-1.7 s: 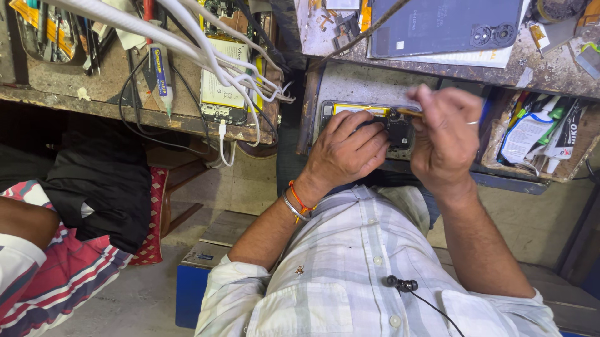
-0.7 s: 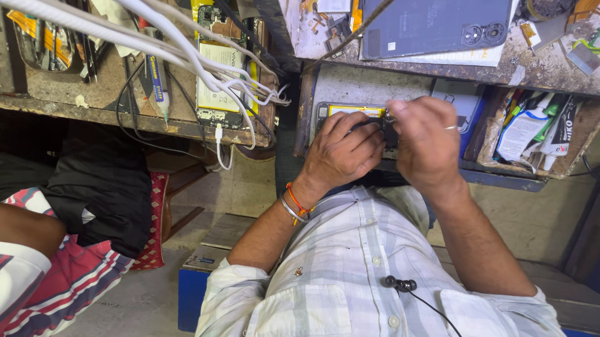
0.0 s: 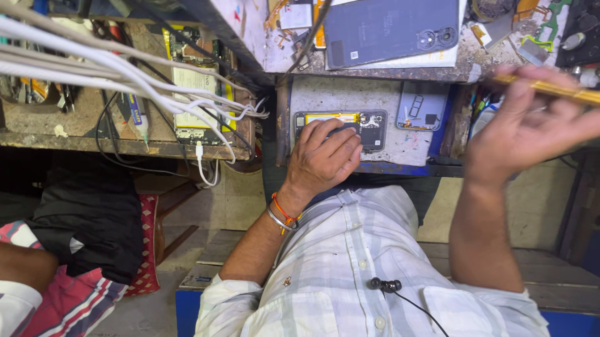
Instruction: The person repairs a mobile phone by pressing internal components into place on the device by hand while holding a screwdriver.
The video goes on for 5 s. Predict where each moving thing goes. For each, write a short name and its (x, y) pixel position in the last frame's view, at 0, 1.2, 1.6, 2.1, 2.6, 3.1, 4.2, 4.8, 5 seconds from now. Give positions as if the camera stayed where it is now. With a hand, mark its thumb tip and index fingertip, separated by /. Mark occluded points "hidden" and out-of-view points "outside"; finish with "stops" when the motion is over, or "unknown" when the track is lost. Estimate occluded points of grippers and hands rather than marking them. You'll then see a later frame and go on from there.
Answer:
gold precision screwdriver: (548, 89) (511, 104) (428, 118) (424, 113) (422, 113) stops
right hand: (502, 83)/(583, 82) (483, 96)/(542, 88) (410, 115)/(453, 106) (406, 112)/(446, 100) (405, 112)/(445, 101) (404, 113)/(442, 103) stops

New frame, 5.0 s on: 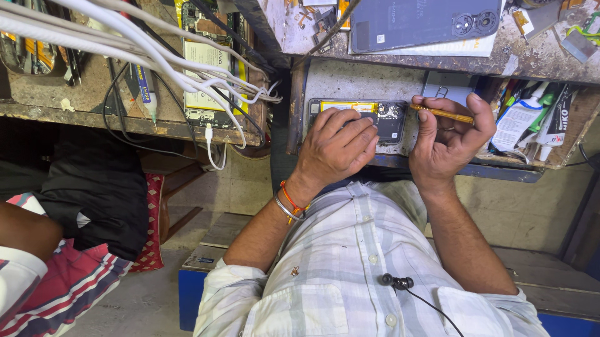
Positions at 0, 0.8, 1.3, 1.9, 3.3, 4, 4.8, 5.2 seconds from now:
gold precision screwdriver: (442, 113) (442, 115) (422, 118) (417, 110) hidden hidden hidden hidden
right hand: (425, 110)/(467, 103) (423, 112)/(463, 106) (416, 114)/(442, 106) (414, 104)/(425, 92) (423, 116)/(421, 104) (439, 118)/(419, 102) (418, 117)/(426, 112) (411, 115)/(419, 113)

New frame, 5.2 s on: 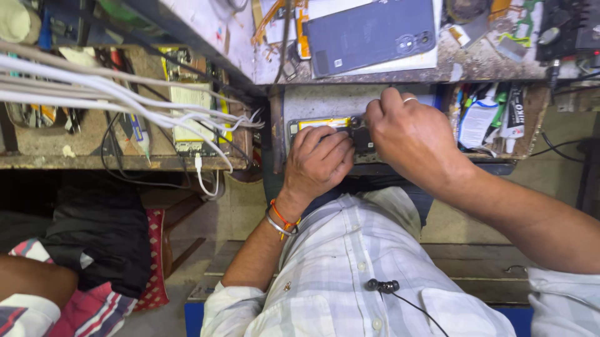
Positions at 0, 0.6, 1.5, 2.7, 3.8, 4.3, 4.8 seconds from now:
gold precision screwdriver: hidden (557, 102) (532, 60) (452, 126) (408, 128) stops
right hand: (381, 124)/(388, 121) (517, 98)/(522, 100) (493, 75)/(592, 58) (434, 125)/(498, 115) (392, 133)/(432, 117) stops

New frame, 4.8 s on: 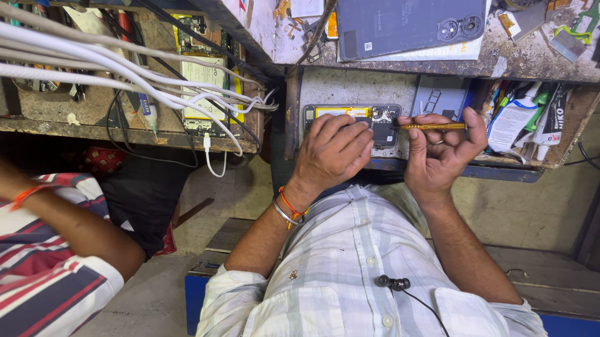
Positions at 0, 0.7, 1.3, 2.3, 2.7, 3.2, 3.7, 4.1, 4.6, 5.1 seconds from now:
gold precision screwdriver: (432, 126) (436, 127) (432, 129) (406, 130) (403, 134) (400, 132) (410, 134) (392, 132) (419, 130) (585, 67)
left hand: (369, 145)/(371, 132) (377, 150)/(383, 127) (376, 148)/(381, 129) stops
right hand: (415, 129)/(461, 117) (417, 128)/(466, 118) (414, 131)/(460, 121) (406, 128)/(417, 121) (390, 142)/(406, 128) (395, 127)/(402, 122) (404, 126)/(420, 113) (408, 132)/(408, 117) (402, 135)/(435, 117) (554, 83)/outside

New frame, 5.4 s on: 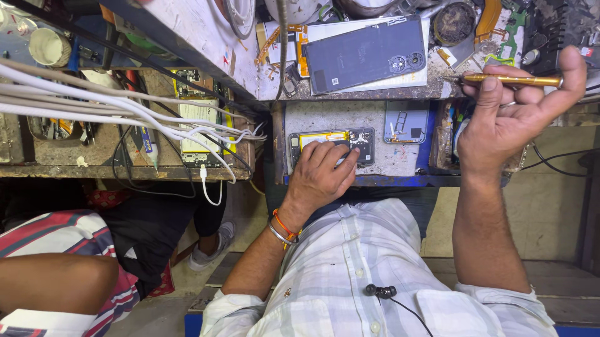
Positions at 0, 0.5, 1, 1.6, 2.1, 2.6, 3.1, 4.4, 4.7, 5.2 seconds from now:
gold precision screwdriver: (511, 80) (503, 80) (473, 122) (414, 145) (412, 145) (413, 146) (413, 146) (391, 146) (380, 144) (381, 145)
right hand: (489, 95)/(561, 70) (484, 92)/(552, 68) (458, 125)/(521, 113) (402, 146)/(436, 135) (399, 146)/(433, 133) (400, 146)/(433, 135) (400, 146)/(433, 135) (388, 146)/(403, 132) (380, 142)/(385, 128) (375, 147)/(381, 134)

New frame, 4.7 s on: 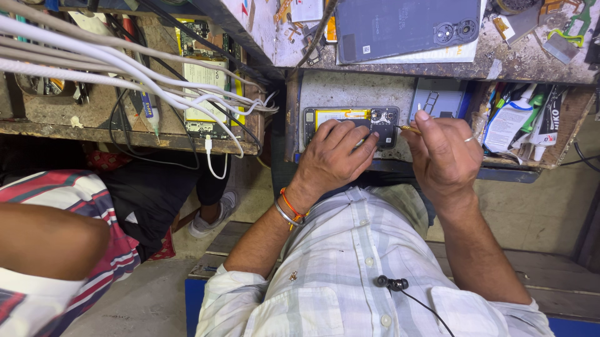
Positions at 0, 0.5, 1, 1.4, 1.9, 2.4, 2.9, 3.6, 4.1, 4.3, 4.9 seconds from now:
gold precision screwdriver: (411, 130) (411, 131) (407, 128) (428, 127) (406, 128) (421, 125) (403, 131) (582, 63) (571, 62) (571, 59) (527, 105)
right hand: (409, 127)/(422, 112) (402, 132)/(415, 119) (410, 124)/(410, 116) (418, 122)/(442, 107) (408, 129)/(426, 115) (397, 122)/(437, 104) (401, 128)/(407, 127) (547, 69)/outside (532, 61)/outside (534, 64)/outside (504, 102)/(588, 91)

